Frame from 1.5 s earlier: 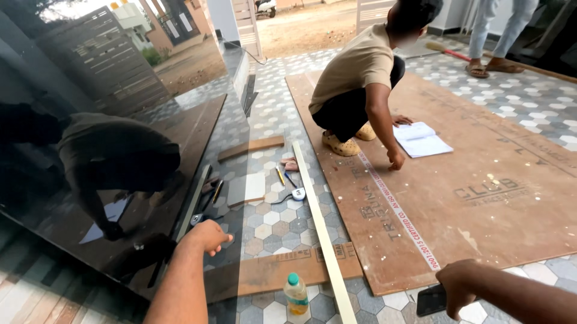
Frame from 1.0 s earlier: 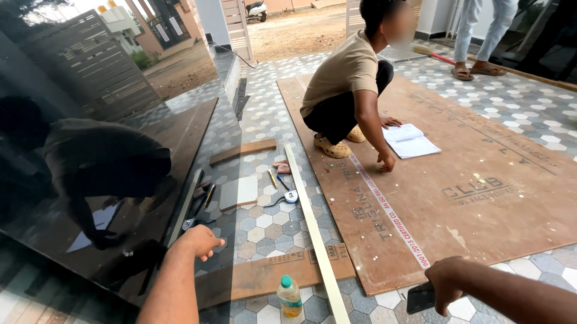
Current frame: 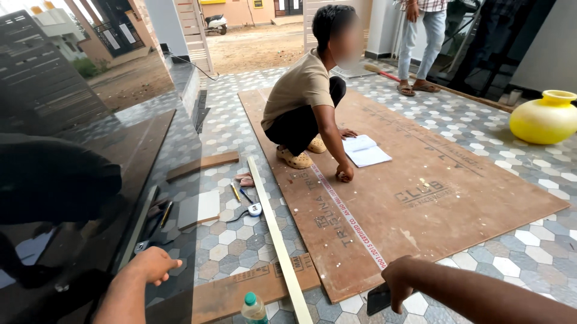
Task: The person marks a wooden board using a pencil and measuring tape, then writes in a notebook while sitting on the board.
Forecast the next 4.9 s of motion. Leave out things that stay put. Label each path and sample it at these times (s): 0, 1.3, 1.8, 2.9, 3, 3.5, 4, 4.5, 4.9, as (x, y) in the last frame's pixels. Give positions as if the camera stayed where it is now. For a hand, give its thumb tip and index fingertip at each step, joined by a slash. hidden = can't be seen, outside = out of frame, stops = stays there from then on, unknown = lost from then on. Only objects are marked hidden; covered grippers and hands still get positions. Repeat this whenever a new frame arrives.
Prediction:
left hand: (179, 263)/(168, 270) (183, 255)/(173, 262) (192, 246)/(174, 261) (177, 234)/(169, 248) (177, 234)/(169, 247) (173, 226)/(168, 239) (173, 219)/(167, 228) (175, 215)/(167, 227) (173, 213)/(166, 226)

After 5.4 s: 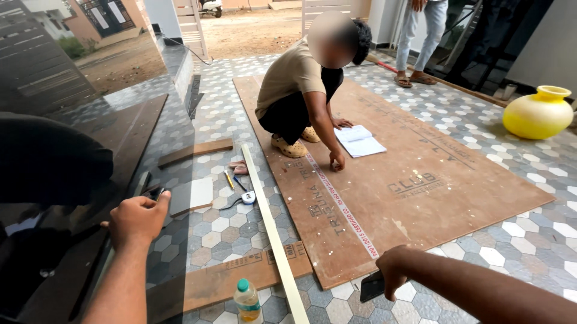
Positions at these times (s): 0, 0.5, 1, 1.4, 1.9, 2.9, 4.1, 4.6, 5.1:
left hand: (166, 197)/(157, 209) (164, 200)/(153, 212) (165, 204)/(155, 215) (166, 202)/(156, 216) (166, 204)/(156, 217) (168, 211)/(157, 231) (159, 219)/(145, 230) (165, 216)/(142, 227) (168, 213)/(154, 232)

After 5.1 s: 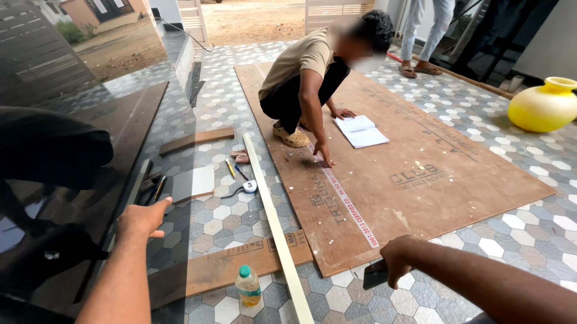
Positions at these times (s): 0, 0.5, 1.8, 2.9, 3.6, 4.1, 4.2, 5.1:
left hand: (170, 201)/(156, 219) (167, 195)/(147, 216) (177, 206)/(160, 216) (157, 199)/(142, 216) (164, 208)/(147, 223) (165, 206)/(148, 221) (167, 203)/(148, 217) (166, 200)/(145, 213)

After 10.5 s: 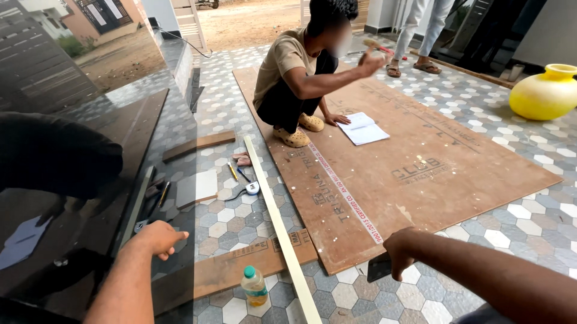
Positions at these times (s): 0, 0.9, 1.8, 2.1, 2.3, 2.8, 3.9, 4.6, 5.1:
left hand: (185, 235)/(173, 240) (184, 238)/(171, 238) (181, 228)/(171, 230) (165, 199)/(159, 203) (166, 204)/(157, 212) (174, 233)/(171, 236) (180, 245)/(175, 245) stops

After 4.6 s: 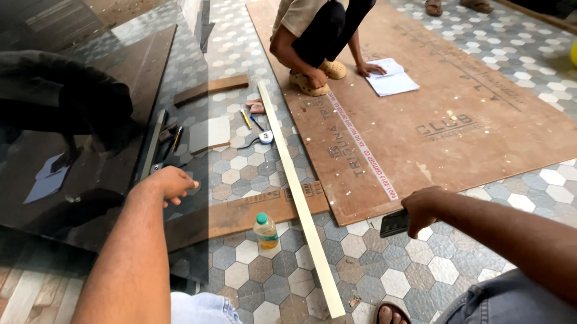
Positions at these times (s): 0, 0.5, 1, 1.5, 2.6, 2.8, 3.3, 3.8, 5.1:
left hand: (195, 186)/(190, 184) (195, 187)/(189, 185) (198, 188)/(191, 187) (196, 185)/(190, 185) (204, 175)/(182, 179) (208, 169)/(180, 179) (207, 168)/(183, 193) (203, 182)/(191, 192) (201, 181)/(188, 185)

